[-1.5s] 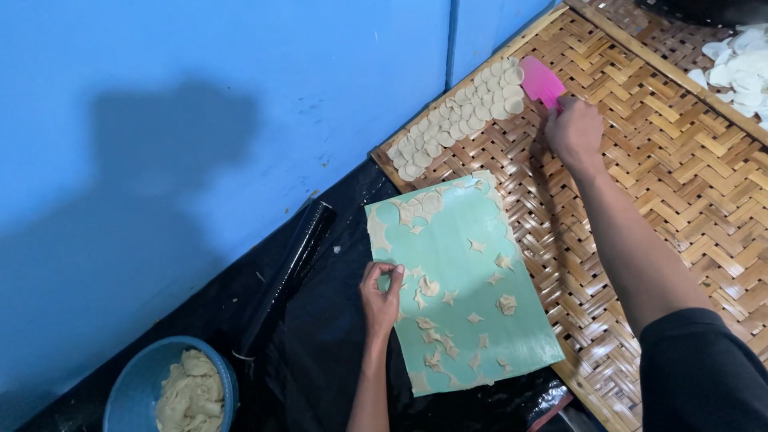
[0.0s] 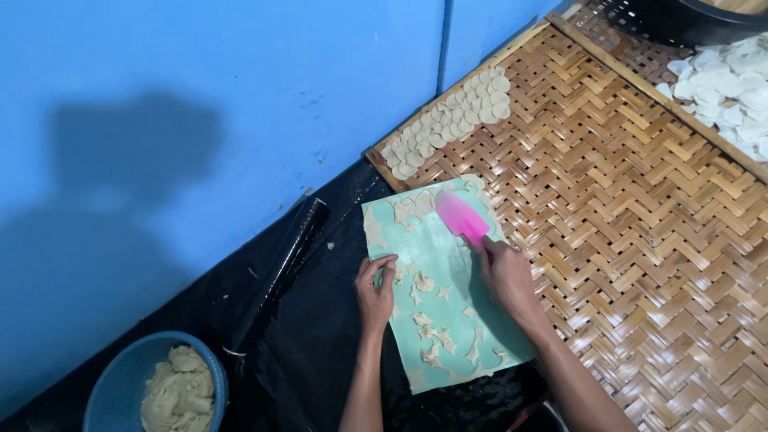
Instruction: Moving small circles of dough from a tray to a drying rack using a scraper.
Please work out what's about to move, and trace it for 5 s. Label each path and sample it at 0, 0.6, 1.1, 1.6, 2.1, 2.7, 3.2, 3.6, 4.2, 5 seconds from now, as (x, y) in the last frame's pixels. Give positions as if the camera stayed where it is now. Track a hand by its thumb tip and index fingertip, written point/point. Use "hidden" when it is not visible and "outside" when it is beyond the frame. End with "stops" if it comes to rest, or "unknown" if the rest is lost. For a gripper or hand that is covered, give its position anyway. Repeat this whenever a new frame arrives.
pink plastic scraper: (462, 218) (451, 218) (449, 218) (476, 236) (493, 238) (483, 232) (465, 249) (461, 257) (486, 258) (485, 228)
small dough circle: (424, 203) (424, 203) (418, 200) (445, 216) (458, 219) (445, 231) (445, 231) (445, 231) (445, 231) (454, 208)
right hand: (481, 250)/(481, 240) (467, 247)/(468, 239) (470, 253)/(469, 243) (503, 269)/(497, 262) (522, 273)/(520, 264) (513, 265)/(512, 247) (492, 288)/(490, 267) (482, 290)/(487, 290) (509, 292)/(514, 289) (511, 265)/(508, 257)

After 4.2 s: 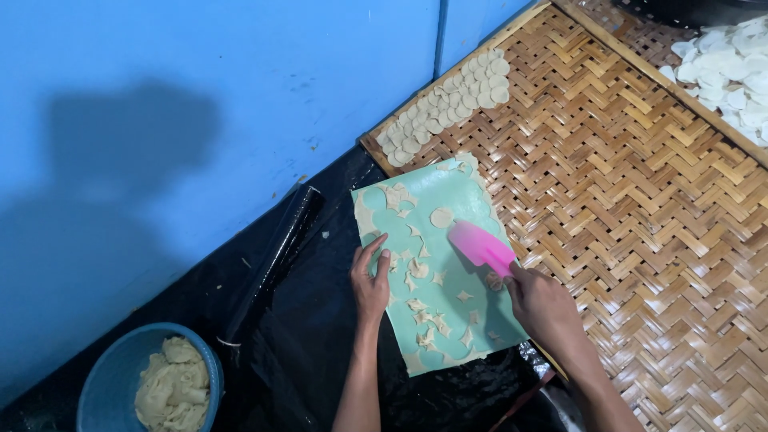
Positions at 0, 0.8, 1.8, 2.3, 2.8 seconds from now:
pink plastic scraper: (481, 246) (480, 216) (527, 80) (538, 89) (523, 79)
small dough circle: (442, 217) (449, 196) (511, 69) stops
left hand: (386, 251)/(385, 235) (385, 250)/(385, 235) (381, 248)/(355, 222) (373, 248)/(354, 228) (373, 248)/(356, 229)
right hand: (505, 280)/(510, 277) (507, 252)/(504, 244) (538, 113)/(547, 92) (545, 122)/(545, 109) (536, 109)/(545, 84)

